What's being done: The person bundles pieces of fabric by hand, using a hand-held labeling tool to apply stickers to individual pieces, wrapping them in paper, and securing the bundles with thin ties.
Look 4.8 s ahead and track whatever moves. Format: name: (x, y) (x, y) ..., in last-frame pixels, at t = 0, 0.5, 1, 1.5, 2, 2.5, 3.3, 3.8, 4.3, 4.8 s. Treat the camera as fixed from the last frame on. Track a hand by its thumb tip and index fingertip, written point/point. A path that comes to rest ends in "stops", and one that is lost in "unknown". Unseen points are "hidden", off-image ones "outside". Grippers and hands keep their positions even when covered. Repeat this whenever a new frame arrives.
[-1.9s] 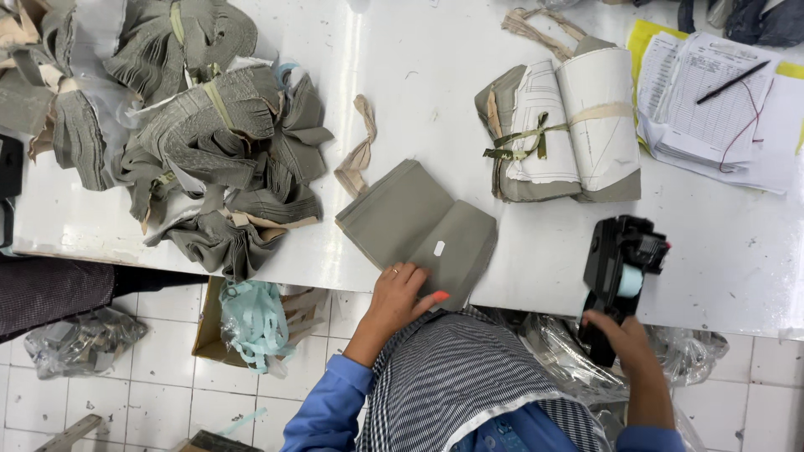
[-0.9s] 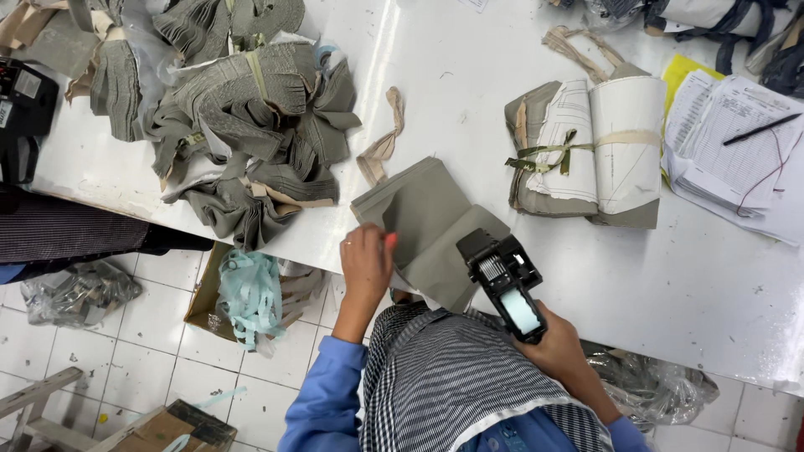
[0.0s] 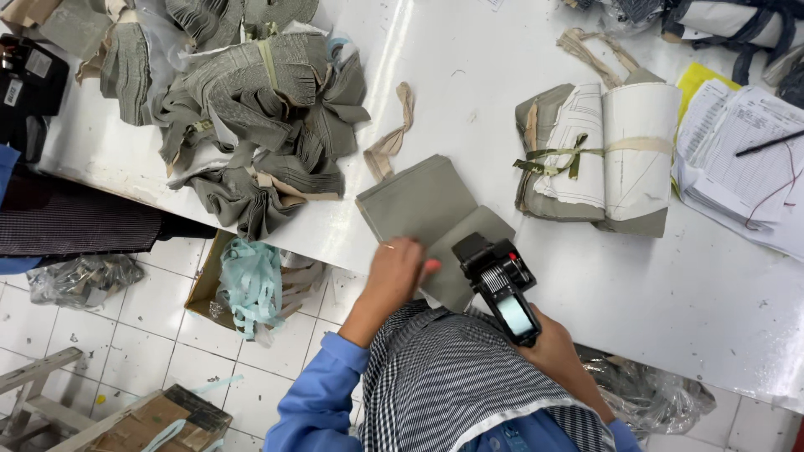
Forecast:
black hand-held label gun: (499, 285) (491, 287) (516, 294) (519, 286) (501, 284) (498, 288) (493, 283) (512, 296) (524, 282) (513, 281)
left hand: (441, 269)/(416, 270) (456, 304)/(446, 276) (450, 279)/(438, 276) (415, 244)/(398, 247) (421, 247)/(401, 242) (456, 293)/(442, 273) (456, 302)/(443, 276) (457, 282)/(441, 283) (423, 248)/(412, 249) (398, 238)/(387, 241)
right hand: (505, 348)/(514, 314) (510, 350)/(514, 323) (520, 357)/(534, 316) (522, 350)/(534, 337) (506, 346)/(518, 319) (512, 347)/(519, 317) (511, 347)/(514, 313) (517, 355)/(526, 318) (522, 345)/(534, 332) (520, 344)/(526, 309)

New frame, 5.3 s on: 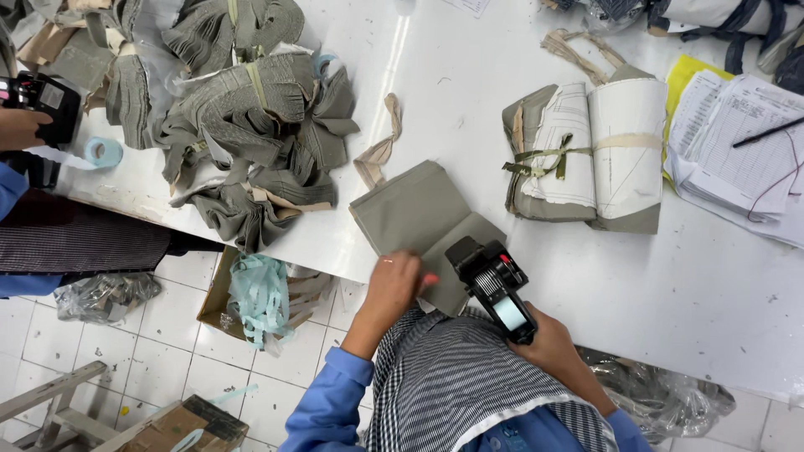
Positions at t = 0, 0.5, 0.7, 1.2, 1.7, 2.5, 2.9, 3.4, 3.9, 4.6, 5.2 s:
black hand-held label gun: (495, 286) (489, 289) (518, 286) (510, 289) (501, 286) (513, 286) (515, 283) (528, 315) (491, 291) (574, 297) (570, 295)
left hand: (440, 282)/(414, 282) (449, 313)/(432, 285) (413, 265)/(403, 266) (394, 249)/(383, 254) (423, 264)/(403, 261) (398, 246)/(386, 251) (415, 254)/(402, 260) (447, 290)/(432, 293) (449, 306)/(436, 290) (400, 238)/(392, 243) (446, 290)/(430, 289)
right hand: (508, 348)/(513, 320) (512, 353)/(513, 325) (525, 353)/(533, 336) (520, 352)/(525, 319) (515, 349)/(520, 322) (523, 350)/(528, 317) (524, 348)/(529, 324) (551, 383)/(546, 355) (513, 352)/(514, 330) (570, 356)/(583, 362) (565, 350)/(580, 356)

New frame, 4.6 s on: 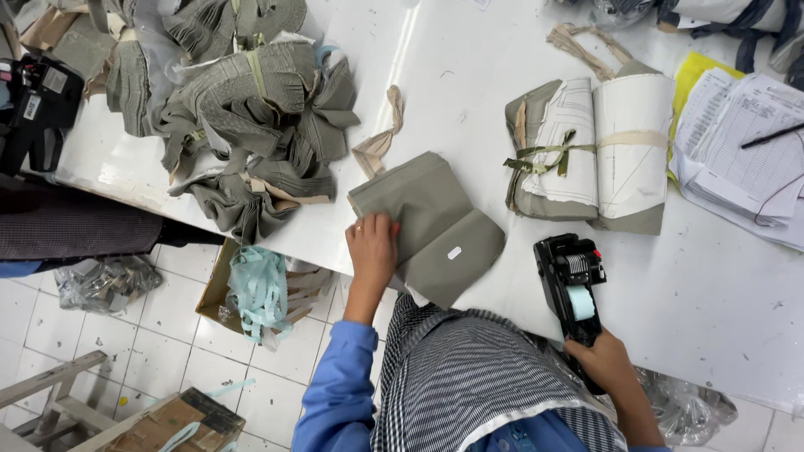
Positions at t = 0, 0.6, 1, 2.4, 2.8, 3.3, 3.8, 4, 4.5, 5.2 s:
black hand-held label gun: (572, 291) (568, 289) (576, 267) (569, 267) (569, 267) (569, 267) (569, 267) (574, 267) (520, 288) (488, 283)
left hand: (396, 230)/(388, 235) (442, 284)/(425, 282) (387, 235)/(393, 236) (388, 226)/(380, 224) (441, 293)/(428, 279) (434, 278)/(424, 279) (436, 282)/(420, 272) (437, 276)/(426, 276) (445, 301)/(427, 288) (441, 290)/(426, 277)
right hand: (566, 351)/(580, 357) (562, 345)/(577, 351) (563, 296)/(590, 275) (462, 276)/(466, 257) (489, 240)/(472, 243) (492, 244)/(472, 246) (580, 280)/(591, 263) (595, 304)/(599, 290) (535, 353)/(540, 322) (512, 346)/(514, 313)

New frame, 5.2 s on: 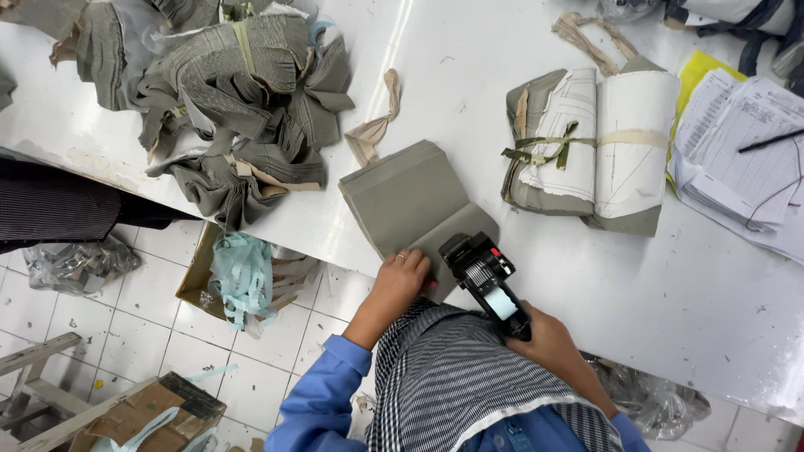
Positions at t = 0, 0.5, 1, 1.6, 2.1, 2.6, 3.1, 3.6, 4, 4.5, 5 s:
black hand-held label gun: (487, 282) (492, 287) (519, 285) (533, 290) (513, 284) (605, 314) (688, 295) stops
left hand: (438, 288)/(424, 274) (449, 291)/(428, 281) (387, 242)/(379, 239) (428, 278)/(428, 282) (438, 281)/(427, 275) (438, 276)/(428, 277) (445, 296)/(439, 274) (423, 262)/(428, 241) (397, 226)/(377, 200) (376, 225)/(340, 178) (381, 221)/(373, 220)
right hand: (508, 348)/(511, 314) (512, 351)/(513, 324) (529, 351)/(536, 316) (536, 356)/(546, 351) (523, 349)/(530, 314) (609, 380)/(618, 374) (598, 302)/(609, 283) (468, 300)/(456, 290) (420, 247)/(427, 221) (386, 250)/(391, 221) (376, 259)/(402, 215)

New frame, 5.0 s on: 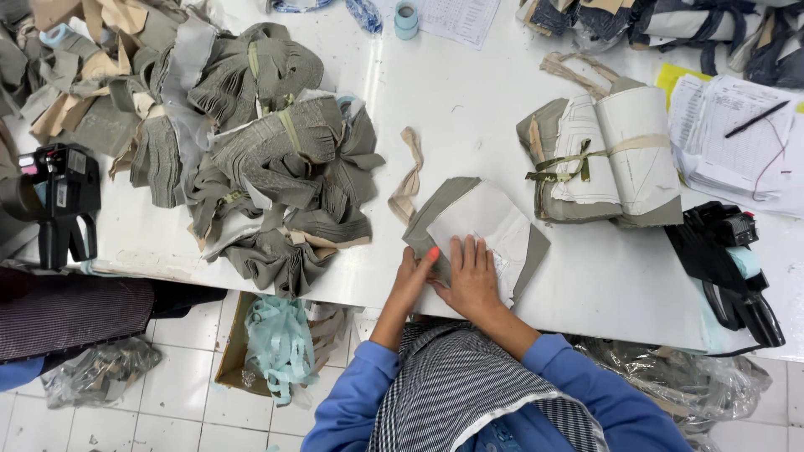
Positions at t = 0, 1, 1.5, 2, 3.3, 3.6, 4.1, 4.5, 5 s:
stack of olive fabric pieces with paper cover: (477, 241) (475, 239) (460, 233) (402, 274) (505, 219) (491, 237) (464, 248) (476, 252) (462, 251)
beige fabric tie strip: (407, 180) (407, 180) (407, 180) (407, 180) (567, 261) (529, 248) (519, 249) (511, 254) (493, 229)
left hand: (445, 254)/(427, 255) (467, 233)/(432, 222) (465, 233)/(430, 230) (390, 277)/(404, 270) (460, 208)/(449, 180) (416, 271)/(411, 271) (490, 255)/(484, 274) (491, 258)/(494, 257) (484, 258)/(485, 244)
right hand: (438, 291)/(457, 245) (488, 230)/(507, 221) (486, 247)/(488, 208) (413, 316)/(392, 302) (503, 225)/(538, 209) (490, 247)/(524, 221) (469, 276)/(494, 238) (532, 263)/(537, 259) (469, 263)/(471, 255)

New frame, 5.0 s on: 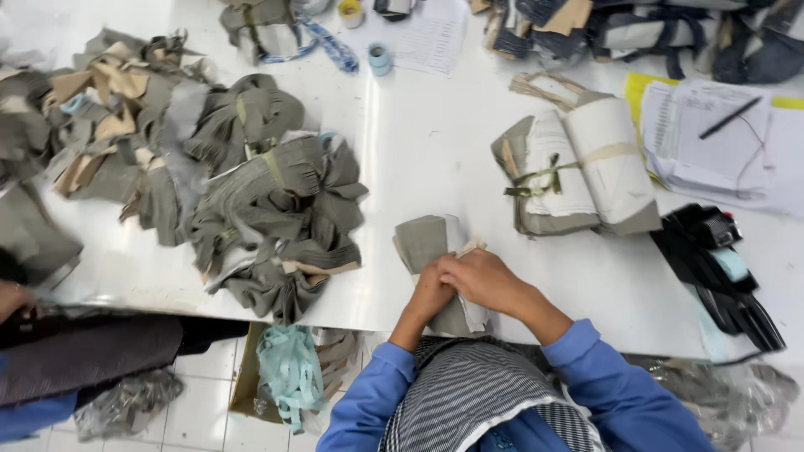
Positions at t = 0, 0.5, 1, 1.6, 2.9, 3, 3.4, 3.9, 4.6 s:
stack of olive fabric pieces with paper cover: (440, 274) (435, 283) (435, 283) (431, 292) (441, 298) (439, 302) (440, 298) (445, 297) (457, 283)
beige fabric tie strip: (469, 251) (446, 288) (418, 296) (417, 302) (440, 327) (446, 329) (436, 320) (457, 303) (496, 271)
left hand: (465, 280)/(465, 265) (462, 265)/(464, 286) (468, 287)/(473, 282) (449, 315)/(447, 310) (471, 305)/(482, 299) (471, 303)/(478, 297) (468, 302)/(478, 302) (470, 294)/(469, 293) (462, 305)/(454, 305)
right hand: (442, 285)/(444, 278) (490, 273)/(483, 276) (482, 267)/(473, 264) (476, 255)/(480, 258) (479, 280)/(479, 288) (487, 286)/(486, 295) (474, 299)/(461, 285) (469, 285)/(453, 280) (475, 278)/(462, 275)

